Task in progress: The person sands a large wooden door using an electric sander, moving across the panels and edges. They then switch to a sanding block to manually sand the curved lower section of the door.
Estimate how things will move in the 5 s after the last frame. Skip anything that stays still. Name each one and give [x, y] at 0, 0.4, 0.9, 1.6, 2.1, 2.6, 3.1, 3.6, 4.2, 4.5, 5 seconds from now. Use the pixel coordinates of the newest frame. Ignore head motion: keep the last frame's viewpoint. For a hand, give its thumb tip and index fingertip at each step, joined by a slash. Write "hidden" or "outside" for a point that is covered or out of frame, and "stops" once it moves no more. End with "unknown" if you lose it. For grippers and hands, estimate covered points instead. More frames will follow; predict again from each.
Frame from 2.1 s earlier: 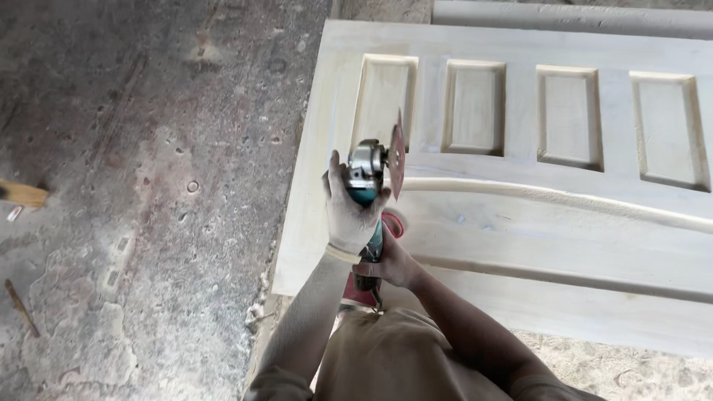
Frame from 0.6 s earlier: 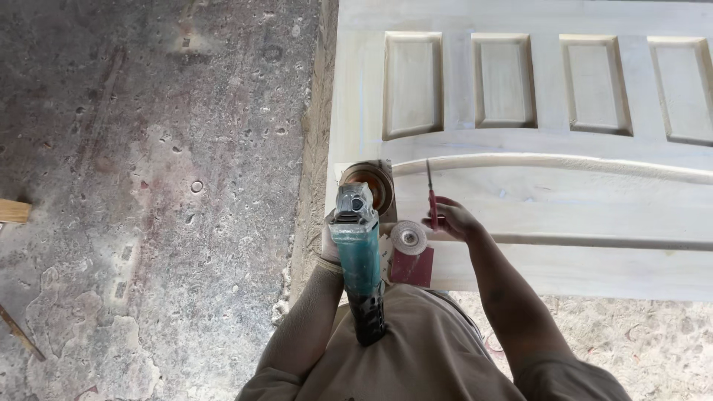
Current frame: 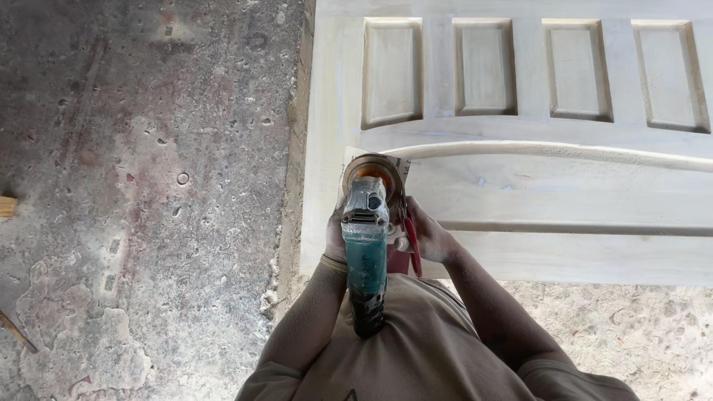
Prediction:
teal angle grinder with sanding disc: [365, 243] [371, 245] [374, 244] [378, 246] [377, 245] [383, 249] [388, 251] [391, 251] [397, 255] [398, 255] [407, 255]
red-handled scissors: [409, 226] [409, 224] [414, 226] [410, 224] [413, 223] [422, 219] [438, 218] [447, 209] [455, 203] [461, 198] [472, 193]
left hand: [347, 200]/[368, 191] [346, 193]/[381, 198] [352, 194]/[384, 196] [358, 196]/[374, 183] [356, 196]/[378, 187] [367, 199]/[376, 185] [374, 198]/[383, 186] [376, 198]/[385, 186] [384, 200]/[392, 189] [382, 199]/[393, 188] [394, 201]/[402, 188]
right hand: [394, 243]/[391, 200] [395, 233]/[395, 187] [395, 238]/[396, 194] [397, 234]/[400, 193] [401, 234]/[403, 200] [409, 234]/[413, 208] [424, 235]/[427, 197] [438, 232]/[437, 199] [448, 230]/[447, 198] [451, 225]/[444, 178] [468, 224]/[453, 159]

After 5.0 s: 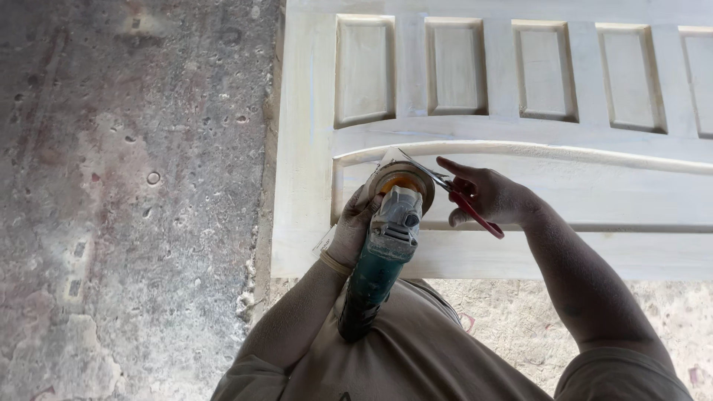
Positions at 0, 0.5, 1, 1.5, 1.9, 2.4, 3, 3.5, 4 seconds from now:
teal angle grinder with sanding disc: [388, 253] [400, 257] [407, 263] [387, 273] [354, 289] [333, 325] [347, 326] [431, 296] [506, 267]
red-handled scissors: [455, 194] [465, 196] [465, 201] [453, 218] [424, 235] [424, 276] [437, 284] [519, 248] [574, 213]
left hand: [378, 198]/[387, 186] [388, 204]/[398, 202] [389, 209]/[409, 209] [371, 213]/[396, 214] [340, 230]/[368, 231] [331, 259]/[363, 262] [351, 262]/[376, 271] [439, 230]/[458, 242] [495, 208]/[524, 211]
right hand: [450, 224]/[438, 160] [461, 223]/[444, 160] [457, 233]/[442, 166] [445, 248]/[435, 174] [418, 265]/[412, 188] [414, 304]/[423, 227] [424, 311]/[433, 233] [506, 276]/[508, 197] [570, 239]/[555, 174]

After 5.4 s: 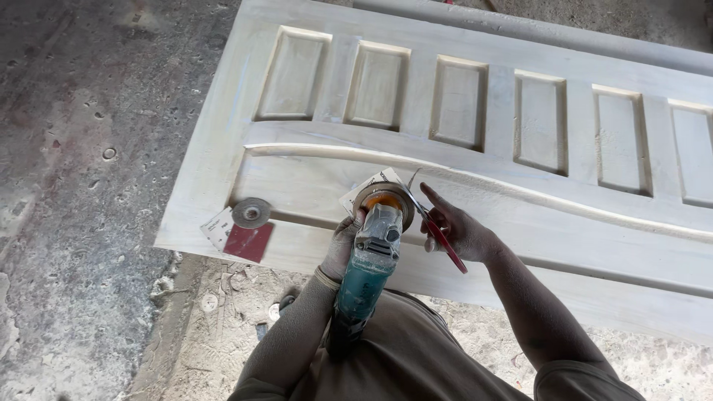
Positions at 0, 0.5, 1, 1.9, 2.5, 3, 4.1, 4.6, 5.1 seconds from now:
teal angle grinder with sanding disc: [372, 261] [326, 251] [269, 254] [290, 261] [333, 255] [354, 246] [368, 251] [359, 250] [350, 251]
red-handled scissors: [432, 226] [381, 214] [340, 210] [353, 208] [393, 222] [412, 216] [425, 199] [423, 194] [415, 196]
left hand: [357, 213]/[379, 214] [308, 204]/[330, 208] [249, 201]/[280, 197] [274, 202]/[302, 205] [324, 207]/[337, 201] [342, 199]/[354, 196] [354, 199]/[365, 198] [349, 199]/[360, 199] [341, 199]/[355, 200]
right hand: [420, 247]/[425, 183] [364, 236]/[371, 173] [331, 231]/[330, 166] [343, 229]/[334, 165] [384, 243]/[387, 189] [400, 235]/[409, 172] [416, 219]/[410, 153] [416, 218]/[402, 149] [406, 219]/[400, 153]

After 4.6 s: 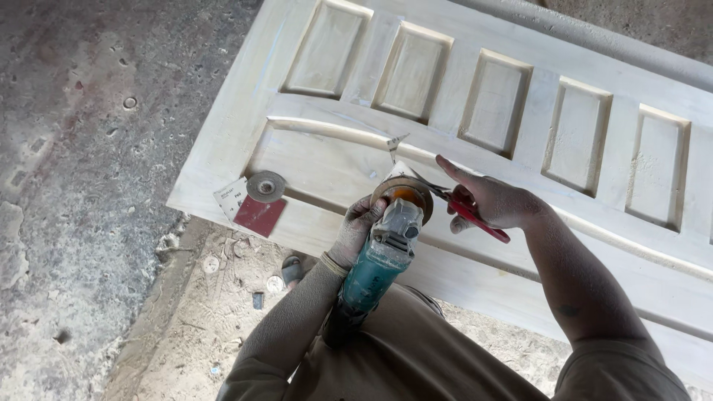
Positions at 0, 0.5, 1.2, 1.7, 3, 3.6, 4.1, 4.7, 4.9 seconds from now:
teal angle grinder with sanding disc: [384, 254] [374, 254] [365, 257] [361, 252] [368, 250] [390, 253] [395, 255] [363, 198] [359, 196]
red-handled scissors: [459, 206] [450, 207] [434, 229] [435, 225] [449, 212] [462, 200] [447, 180] [391, 208] [388, 205]
left hand: [381, 201]/[392, 201] [372, 199]/[385, 201] [365, 207]/[385, 209] [362, 199]/[383, 211] [373, 193]/[392, 209] [393, 196]/[410, 211] [392, 196]/[408, 206] [334, 154]/[341, 160] [362, 186]/[364, 187]
right hand: [449, 231]/[443, 156] [438, 230]/[440, 159] [419, 247]/[428, 182] [418, 244]/[432, 177] [435, 237]/[441, 164] [454, 229]/[445, 160] [438, 196]/[427, 168] [369, 222]/[369, 206] [369, 221]/[370, 202]

